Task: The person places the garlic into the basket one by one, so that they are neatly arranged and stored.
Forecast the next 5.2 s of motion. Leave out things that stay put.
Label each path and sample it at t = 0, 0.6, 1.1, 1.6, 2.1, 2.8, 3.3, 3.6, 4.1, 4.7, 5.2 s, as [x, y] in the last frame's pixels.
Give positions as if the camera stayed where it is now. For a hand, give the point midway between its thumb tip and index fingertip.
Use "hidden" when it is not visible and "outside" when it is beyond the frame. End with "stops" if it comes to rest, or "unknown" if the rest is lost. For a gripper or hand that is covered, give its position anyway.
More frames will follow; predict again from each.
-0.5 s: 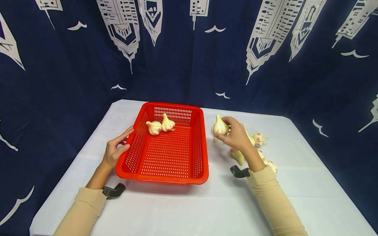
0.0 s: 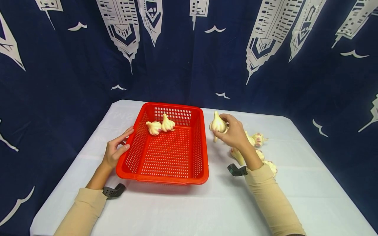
white garlic bulb: [218, 124] [214, 122] [208, 120] [203, 117] [199, 115] [190, 109] [183, 107] [179, 108] [174, 110] [177, 117] [179, 120]
right hand: [221, 124] [217, 122] [211, 120] [206, 117] [202, 114] [193, 110] [185, 107] [182, 108] [178, 110] [181, 116] [183, 121]

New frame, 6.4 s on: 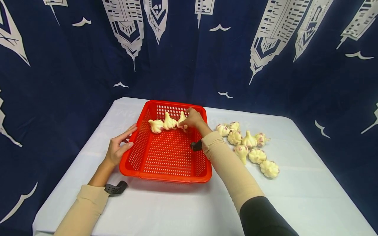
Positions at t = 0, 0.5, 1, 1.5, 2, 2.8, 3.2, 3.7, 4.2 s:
right hand: [187, 118] [188, 113] [189, 108] [193, 106] [198, 114] [223, 128] [239, 135] [249, 139] [249, 145]

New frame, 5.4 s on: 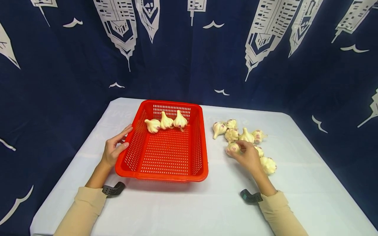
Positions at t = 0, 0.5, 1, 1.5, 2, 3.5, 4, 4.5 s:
white garlic bulb: [233, 149] [233, 149] [232, 150] [232, 150] [231, 149] [224, 141] [220, 136] [215, 131]
right hand: [237, 147] [237, 147] [235, 148] [234, 149] [231, 147] [226, 140] [222, 135] [217, 129]

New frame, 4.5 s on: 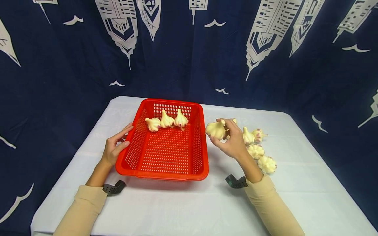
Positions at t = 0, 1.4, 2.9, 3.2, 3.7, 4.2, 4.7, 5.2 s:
white garlic bulb: [216, 130] [189, 112] [159, 105] [156, 107] [155, 118] [152, 130] stops
right hand: [218, 129] [192, 114] [162, 106] [160, 109] [160, 118] [156, 129] stops

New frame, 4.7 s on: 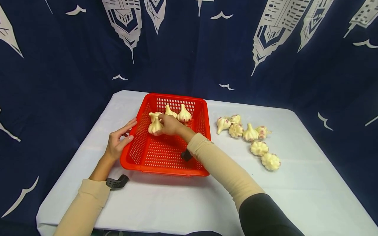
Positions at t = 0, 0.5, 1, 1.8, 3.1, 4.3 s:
right hand: [159, 127] [159, 127] [158, 125] [160, 117] [182, 105] [217, 115]

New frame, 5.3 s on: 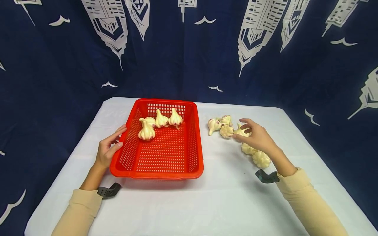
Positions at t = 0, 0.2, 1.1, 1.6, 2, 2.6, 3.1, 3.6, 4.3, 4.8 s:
white garlic bulb: [262, 159] [262, 159] [262, 159] [263, 161] [263, 161] [269, 159] [268, 156] [256, 151] [239, 145] [233, 141]
right hand: [241, 129] [248, 131] [264, 152] [266, 162] [267, 162] [273, 161] [271, 156] [259, 152] [245, 146] [239, 142]

